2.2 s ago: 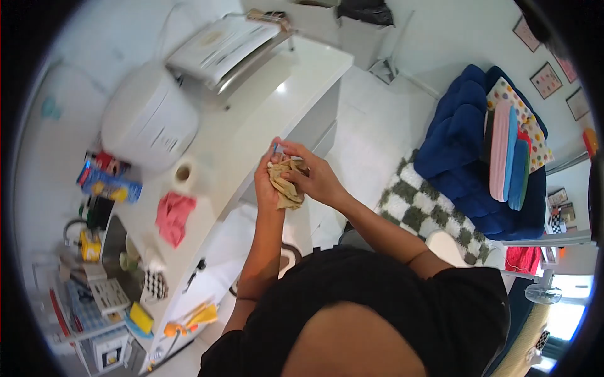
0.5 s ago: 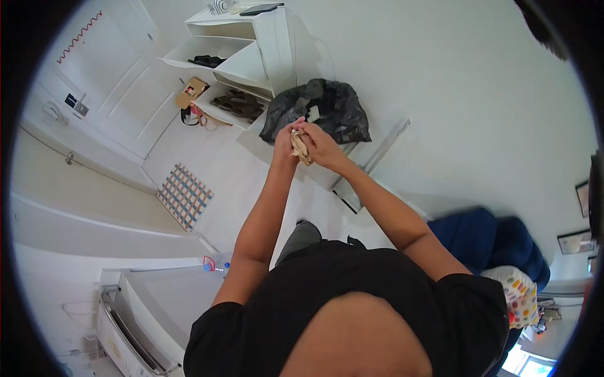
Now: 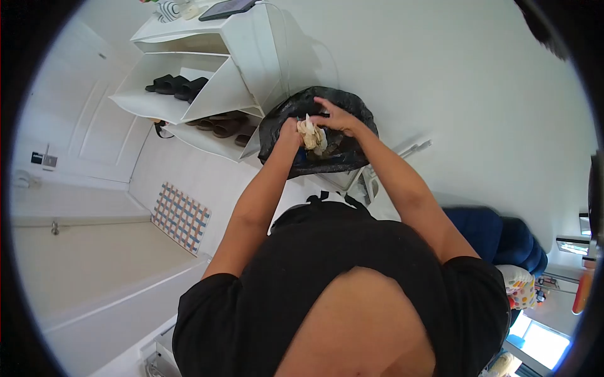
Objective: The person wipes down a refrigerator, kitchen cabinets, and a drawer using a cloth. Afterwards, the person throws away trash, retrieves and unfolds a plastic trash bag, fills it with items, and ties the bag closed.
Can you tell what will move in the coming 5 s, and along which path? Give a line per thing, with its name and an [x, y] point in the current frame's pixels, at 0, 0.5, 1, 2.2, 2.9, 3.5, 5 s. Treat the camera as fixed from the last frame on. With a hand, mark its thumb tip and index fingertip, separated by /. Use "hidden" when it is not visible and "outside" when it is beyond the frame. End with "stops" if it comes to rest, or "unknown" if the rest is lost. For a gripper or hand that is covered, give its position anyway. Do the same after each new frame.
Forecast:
crumpled brown paper trash: [311, 135] [323, 135] [327, 137] hidden hidden hidden hidden
filled black bin liner: [332, 141] [341, 135] [341, 122] hidden hidden hidden [308, 276]
left hand: [298, 117]/[306, 116] [310, 110]/[312, 110] [313, 113]/[313, 110] outside outside outside outside
right hand: [311, 120]/[314, 102] [381, 95]/[367, 84] [385, 75]/[377, 66] outside outside outside outside

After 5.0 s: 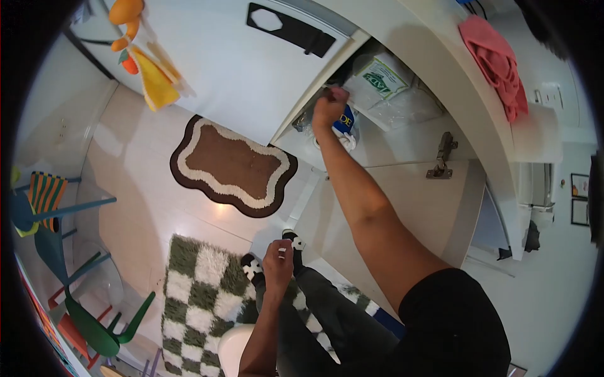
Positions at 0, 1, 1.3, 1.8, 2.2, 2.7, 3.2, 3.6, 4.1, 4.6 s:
roll of black trash bags: hidden [346, 77] [310, 225] hidden hidden hidden hidden hidden hidden hidden
left hand: [287, 246]/[287, 243] [276, 243]/[279, 238] [281, 232]/[306, 217] unknown
right hand: [326, 91]/[326, 88] [346, 99]/[348, 91] [376, 269]/[379, 241] unknown

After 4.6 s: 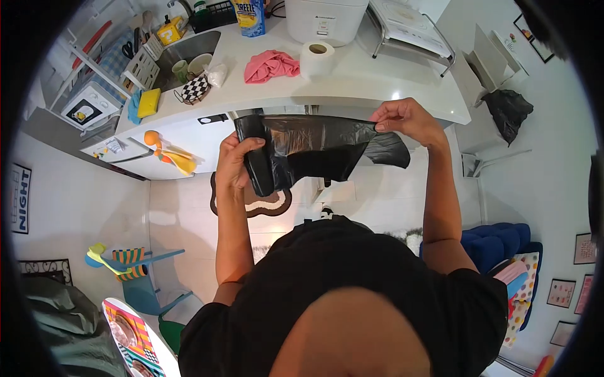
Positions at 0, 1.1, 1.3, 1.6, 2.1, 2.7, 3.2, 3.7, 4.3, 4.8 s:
roll of black trash bags: [256, 156] [204, 185] [190, 195] [186, 201] [200, 213] [252, 156] [230, 80] stops
black plastic trash bag: [330, 146] [298, 166] [281, 171] [279, 178] [294, 179] [290, 177] [349, 145] [353, 107] [180, 152] [209, 217]
left hand: [261, 143]/[260, 132] [204, 173]/[187, 161] [187, 180]/[174, 172] [184, 191]/[173, 183] [193, 205]/[191, 197] [261, 154]/[256, 145] [233, 59]/[220, 64] [352, 69]/[345, 63] [49, 154]/[54, 150] [196, 201]/[188, 191]
right hand: [379, 127]/[372, 121] [326, 162]/[324, 149] [325, 152]/[319, 144] [320, 147]/[310, 141] [381, 121]/[374, 117] [289, 156]/[296, 154] [377, 112]/[377, 119] [366, 52]/[363, 48] [309, 140]/[299, 135] [195, 184]/[206, 175]

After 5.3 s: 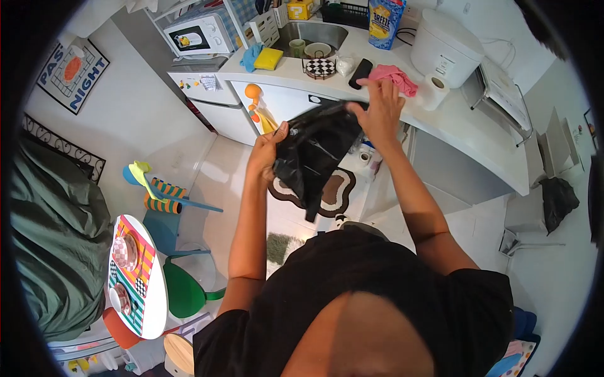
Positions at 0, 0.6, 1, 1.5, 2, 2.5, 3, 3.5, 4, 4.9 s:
black plastic trash bag: [313, 151] [313, 119] [311, 132] [292, 118] [284, 137] [341, 173] [466, 234] [500, 209] [525, 207] [541, 204]
small white plastic bundle: [345, 66] [345, 66] [345, 66] [341, 64] [347, 55] [406, 139] [484, 135] [480, 136] stops
left hand: [290, 126]/[298, 133] [291, 110]/[299, 111] [238, 110]/[255, 111] [260, 92]/[263, 97] [262, 106]/[266, 109] [345, 134]/[343, 145] [483, 216]/[473, 224] [524, 172]/[520, 176] [531, 186]/[527, 183] [532, 134]/[519, 136]
right hand: [350, 97]/[365, 93] [323, 106]/[321, 105] [370, 110]/[366, 103] [343, 76]/[336, 56] [350, 63]/[346, 51] [413, 155]/[403, 131] [479, 138]/[483, 125] [518, 190]/[511, 175] [543, 204]/[539, 204] [559, 225]/[558, 222]

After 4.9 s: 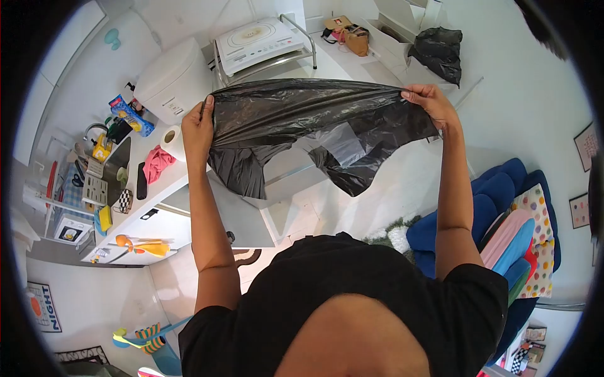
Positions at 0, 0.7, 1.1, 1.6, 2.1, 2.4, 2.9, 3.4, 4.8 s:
black plastic trash bag: [321, 123] [273, 134] [309, 153] [309, 186] [291, 157] [286, 186] [269, 185] [256, 190] [430, 144]
small white plastic bundle: [249, 118] [249, 118] [249, 118] [249, 118] [249, 118] [249, 118] [249, 118] [265, 154] hidden
left hand: [210, 96]/[211, 113] [296, 128]/[307, 136] [257, 153]/[267, 150] [288, 172]/[297, 177] [224, 164]/[237, 161] [214, 184]/[217, 182] [238, 193]/[247, 184] [248, 187]/[243, 162] [439, 141]/[467, 145]
right hand: [401, 97]/[398, 94] [304, 128]/[310, 131] [362, 134]/[359, 134] [327, 153]/[319, 157] [363, 149]/[367, 150] [378, 169]/[367, 164] [238, 128]/[243, 108] [264, 159]/[256, 148] [414, 156]/[408, 150]

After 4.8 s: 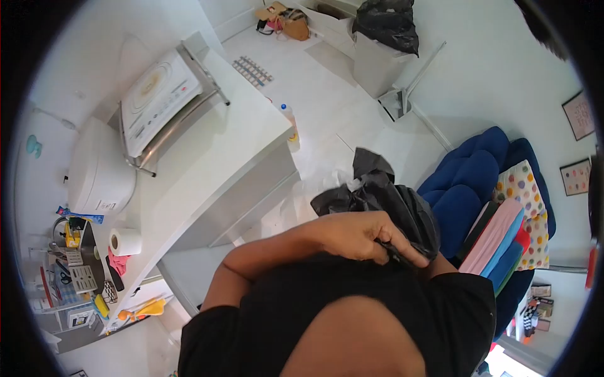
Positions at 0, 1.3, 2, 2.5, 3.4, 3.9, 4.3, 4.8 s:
black plastic trash bag: [382, 198] [318, 114] [304, 149] [300, 146] [304, 146] [312, 141] stops
clear bag of white eggs: hidden [284, 132] [284, 132] [284, 132] [283, 131] [298, 139] [298, 138] [304, 151]
left hand: [376, 261]/[424, 256] [299, 102]/[293, 101] [300, 162]/[292, 160] [299, 163]/[292, 158] [303, 164]/[297, 160] [297, 140]/[296, 141] [298, 141]/[296, 142] [309, 139]/[296, 137]
right hand: [365, 201]/[358, 191] [336, 113]/[334, 113] [308, 142]/[303, 141] [286, 137]/[286, 139] [283, 126]/[278, 129] [291, 134]/[287, 138] [290, 136]/[289, 140] [295, 156]/[295, 159]

